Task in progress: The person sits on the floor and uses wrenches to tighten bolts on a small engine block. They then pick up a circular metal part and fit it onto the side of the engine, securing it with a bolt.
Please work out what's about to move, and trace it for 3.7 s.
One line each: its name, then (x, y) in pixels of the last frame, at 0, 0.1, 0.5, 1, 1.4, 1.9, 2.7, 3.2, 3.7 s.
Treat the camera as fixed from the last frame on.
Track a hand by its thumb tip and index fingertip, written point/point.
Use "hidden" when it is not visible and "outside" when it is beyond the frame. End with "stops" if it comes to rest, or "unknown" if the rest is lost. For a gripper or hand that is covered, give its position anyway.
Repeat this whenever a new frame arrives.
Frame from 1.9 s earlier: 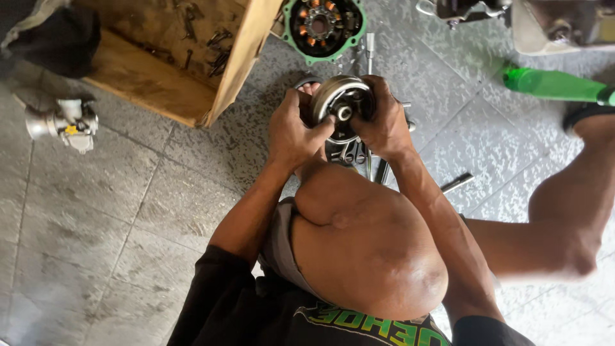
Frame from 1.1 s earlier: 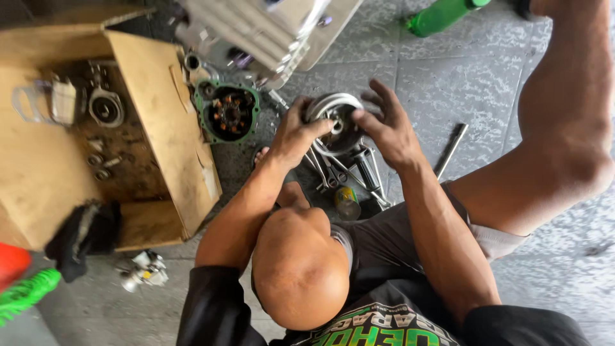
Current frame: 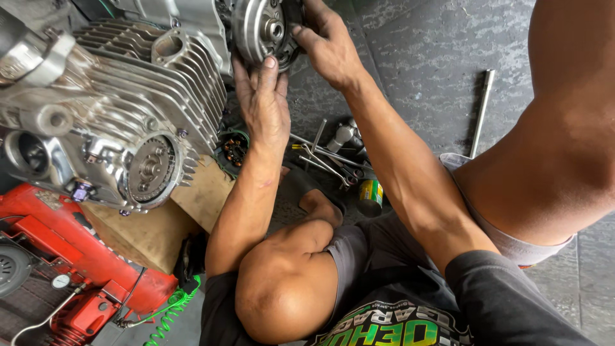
left hand: (270, 65)/(238, 48) (272, 66)/(238, 49) (292, 108)/(278, 80) (250, 142)/(254, 135) outside outside/(32, 132) outside/(30, 138) outside/(35, 136) outside/(34, 130)
right hand: (293, 27)/outside (292, 23)/outside (247, 68)/outside (258, 77)/outside (255, 63)/outside (253, 16)/outside (252, 80)/outside stops

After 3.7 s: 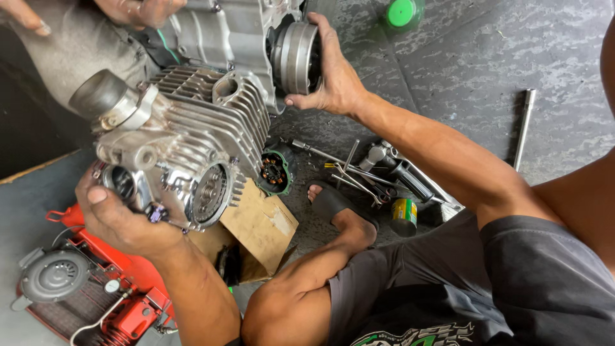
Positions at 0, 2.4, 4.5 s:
large steel T-handle socket wrench: (525, 131) hidden (498, 173)
slim steel T-handle socket wrench: (367, 175) (367, 175) (362, 136)
left hand: (88, 189)/(116, 159) (273, 163)/(281, 163) (366, 134)/(380, 141)
right hand: (288, 105)/(317, 16) (350, 124)/(354, 127) (471, 122)/(497, 117)

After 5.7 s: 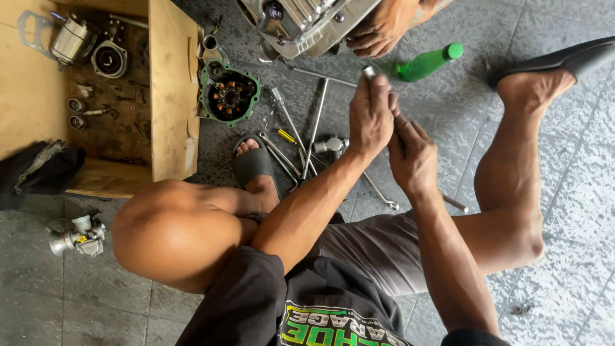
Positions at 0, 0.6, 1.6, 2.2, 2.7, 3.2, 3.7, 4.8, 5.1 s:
large steel T-handle socket wrench: (399, 120) (394, 124) (387, 111) (398, 138) (391, 113) (407, 85) (404, 87) (396, 121) (391, 96)
left hand: (375, 70)/(386, 81) (336, 21)/(355, 37) (426, 196)/(425, 180) (443, 209)/(422, 188) (441, 188)/(421, 192) (445, 170)/(435, 177) (449, 170)/(436, 165) (358, 63)/(391, 90) (466, 180)/(446, 180)
right hand: (392, 134)/(394, 109) (410, 176)/(425, 147) (455, 158)/(421, 155) (468, 177)/(428, 182) (544, 139)/(521, 133) (574, 77)/(518, 111) (565, 116)/(512, 131) (463, 238)/(449, 205) (514, 191)/(482, 171)

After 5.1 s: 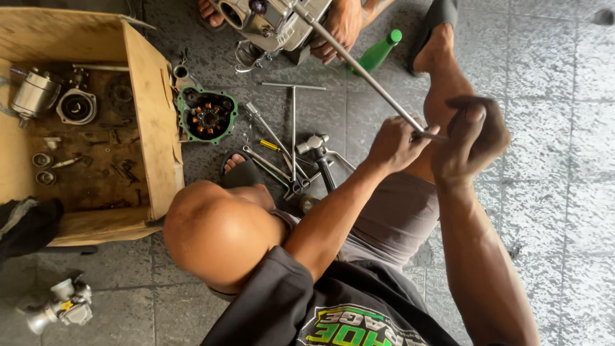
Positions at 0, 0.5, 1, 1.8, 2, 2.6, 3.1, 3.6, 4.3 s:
round metal flywheel rotor: hidden hidden hidden hidden hidden hidden (325, 41) (332, 40) (341, 27)
large steel T-handle socket wrench: (360, 72) (374, 66) (374, 67) (351, 84) (344, 103) (362, 128) (377, 117) (352, 146) (350, 139)
left hand: (438, 129)/(421, 138) (436, 131)/(420, 148) (431, 135)/(414, 152) (414, 149)/(402, 155) (370, 104)/(372, 113) (319, 69)/(322, 83) (315, 74)/(316, 78) (325, 43)/(320, 46) (316, 42)/(326, 31)
right hand: (481, 104)/(451, 108) (550, 28)/(489, 65) (543, 17)/(484, 65) (452, 95)/(416, 91) (430, 111)/(387, 108) (413, 150)/(392, 151) (422, 142)/(408, 142) (380, 169)/(376, 156) (320, 28)/outside

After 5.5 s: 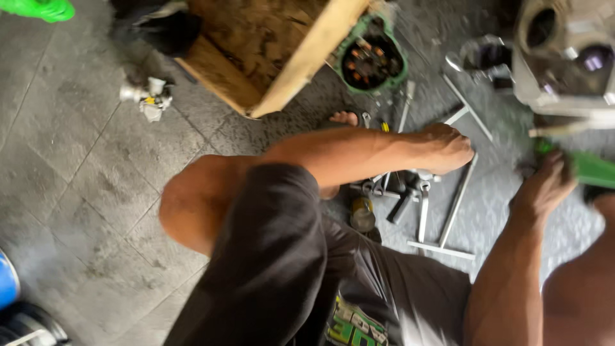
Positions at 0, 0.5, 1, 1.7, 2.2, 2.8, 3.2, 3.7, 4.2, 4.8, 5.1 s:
small thin metal tool: hidden hidden hidden outside (383, 138) outside hidden hidden hidden outside outside
left hand: (443, 160)/(441, 156) (227, 0)/(226, 9) outside/(292, 0) outside (388, 147)/(374, 134) (395, 151)/(391, 134) (410, 157)/(409, 138) (403, 158)/(399, 139) (558, 99)/(528, 87) (570, 88)/(517, 76) (564, 97)/(513, 75)
right hand: (566, 144)/(545, 145) (479, 180)/(478, 174) (481, 170)/(481, 166) (441, 149)/(446, 142) (385, 152)/(381, 138) outside outside/(612, 95) outside outside outside outside

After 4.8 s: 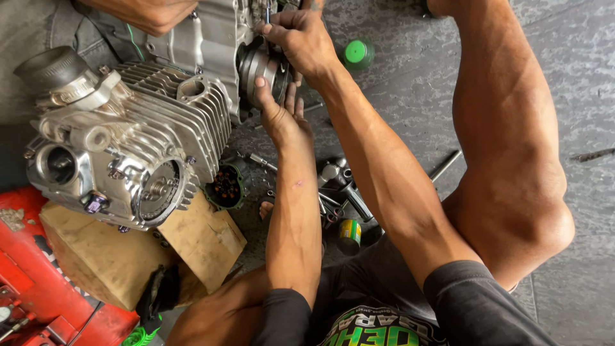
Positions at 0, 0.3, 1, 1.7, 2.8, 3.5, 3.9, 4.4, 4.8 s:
small thin metal tool: (268, 17) (266, 15) (269, 27) (276, 29) (274, 17) (270, 16) (277, 21) (284, 27) (293, 25)
left hand: (258, 79)/(268, 79) (259, 92)/(266, 81) (246, 100)/(280, 61) (256, 106)/(278, 75) (257, 99)/(267, 78) (260, 101)/(269, 78) (253, 102)/(265, 81) (254, 103)/(287, 64) (270, 99)/(282, 76)
right hand: (253, 20)/(254, 26) (251, 17)/(246, 25) (268, 21)/(271, 26) (276, 33)/(279, 39) (272, 19)/(261, 23) (263, 19)/(258, 34) (276, 1)/(270, 24) (273, 36)/(289, 45) (289, 37)/(297, 44)

